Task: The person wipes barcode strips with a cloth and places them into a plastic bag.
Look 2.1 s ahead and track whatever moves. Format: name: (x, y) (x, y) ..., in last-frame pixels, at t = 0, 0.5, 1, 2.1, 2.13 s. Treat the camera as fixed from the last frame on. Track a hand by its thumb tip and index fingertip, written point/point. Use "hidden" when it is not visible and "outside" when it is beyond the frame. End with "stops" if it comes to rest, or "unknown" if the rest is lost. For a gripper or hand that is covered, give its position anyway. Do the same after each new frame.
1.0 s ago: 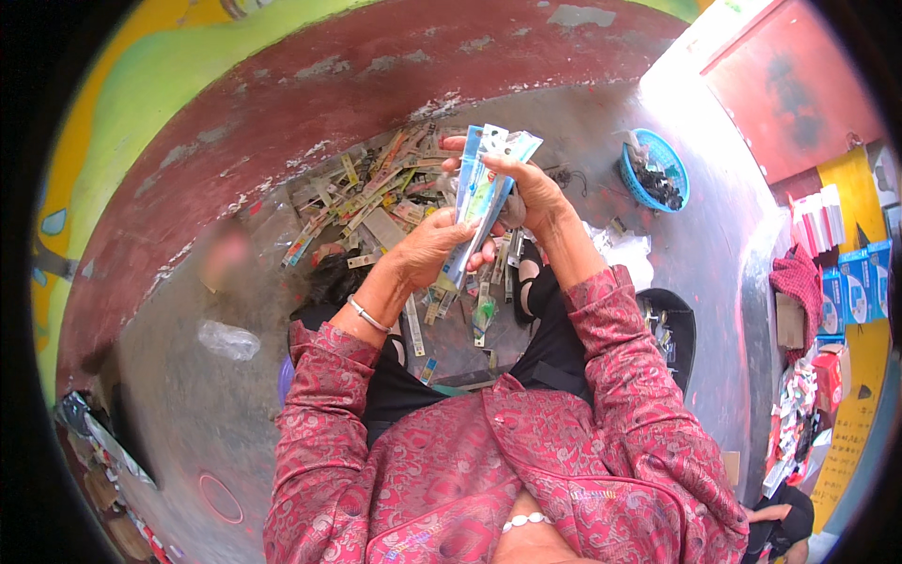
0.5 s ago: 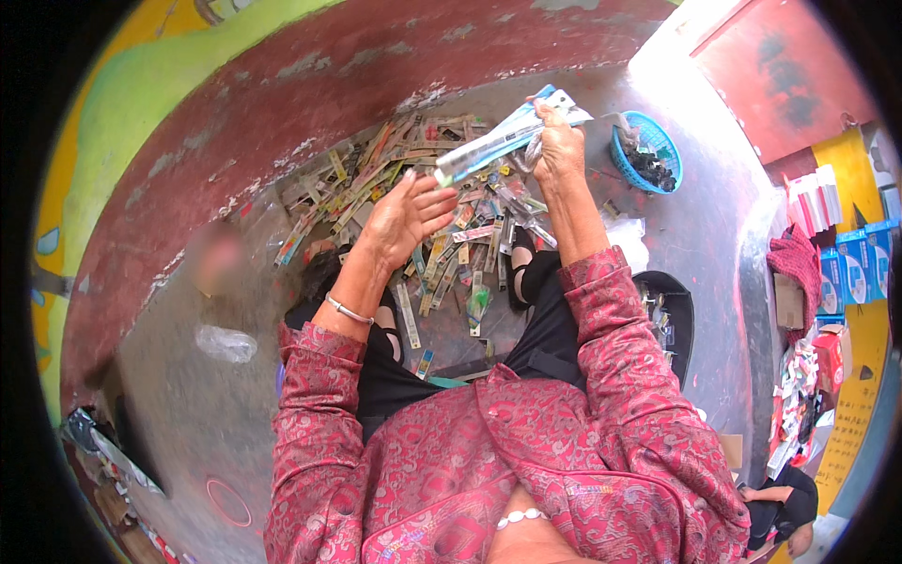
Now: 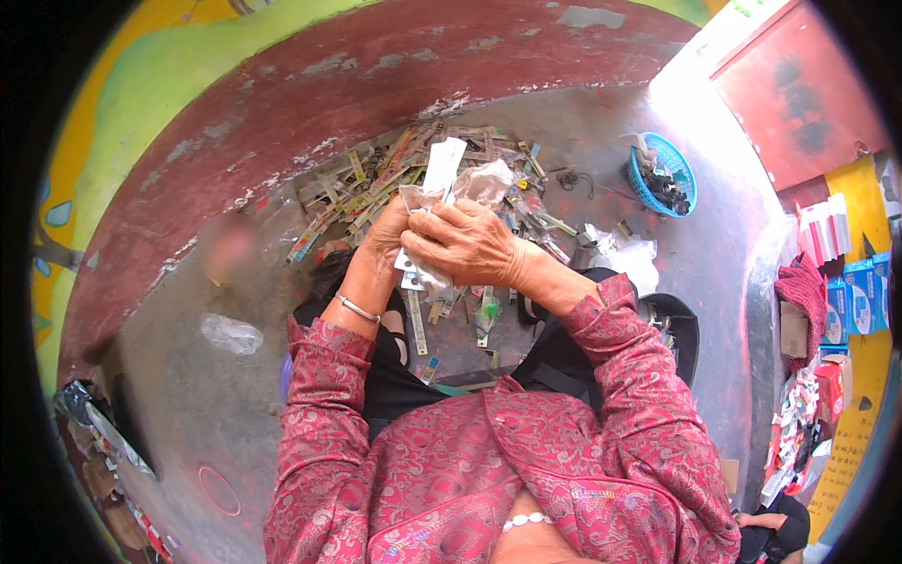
bundle of blue and white barcode strips: (431, 209) (414, 200) (456, 217) (462, 192) (462, 190)
crumpled grayish cloth: (476, 188) (495, 231) (510, 177) (500, 179) (501, 181)
left hand: (432, 184)/(449, 189) (419, 169)/(426, 166) (473, 204)/(484, 194) (484, 207)/(484, 209) (484, 209)/(484, 211)
right hand: (431, 257)/(407, 238) (474, 246)/(468, 224) (479, 168)/(477, 168) (468, 168)/(467, 143) (469, 168)/(467, 141)

